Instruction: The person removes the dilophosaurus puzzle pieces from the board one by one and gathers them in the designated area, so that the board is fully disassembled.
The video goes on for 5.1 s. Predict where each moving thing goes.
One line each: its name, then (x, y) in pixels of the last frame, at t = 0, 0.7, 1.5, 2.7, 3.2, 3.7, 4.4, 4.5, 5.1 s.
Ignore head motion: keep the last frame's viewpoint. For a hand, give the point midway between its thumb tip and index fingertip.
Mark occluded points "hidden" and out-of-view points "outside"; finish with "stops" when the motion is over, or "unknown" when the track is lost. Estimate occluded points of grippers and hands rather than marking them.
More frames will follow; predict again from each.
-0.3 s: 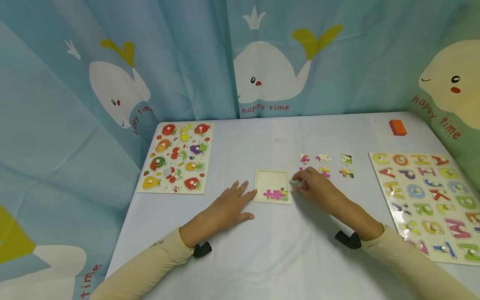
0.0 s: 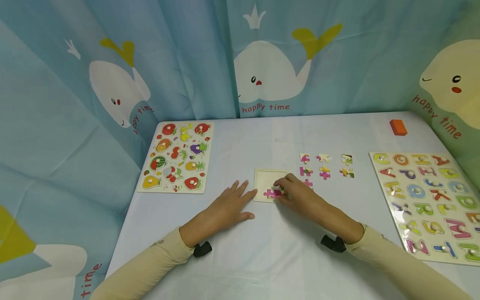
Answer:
pink jigsaw piece: (272, 193) (273, 193) (278, 190) (327, 188) stops
right hand: (286, 194) (284, 196) (292, 190) (340, 187) (334, 185) (298, 190) (290, 195) (290, 195) (300, 188)

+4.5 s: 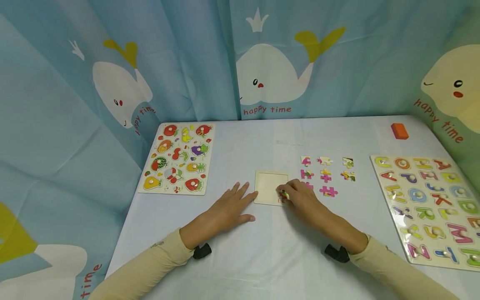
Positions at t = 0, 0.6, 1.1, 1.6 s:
green and pink jigsaw piece: (284, 195) (288, 192) (336, 180) (351, 191)
right hand: (291, 197) (301, 190) (348, 180) (363, 188)

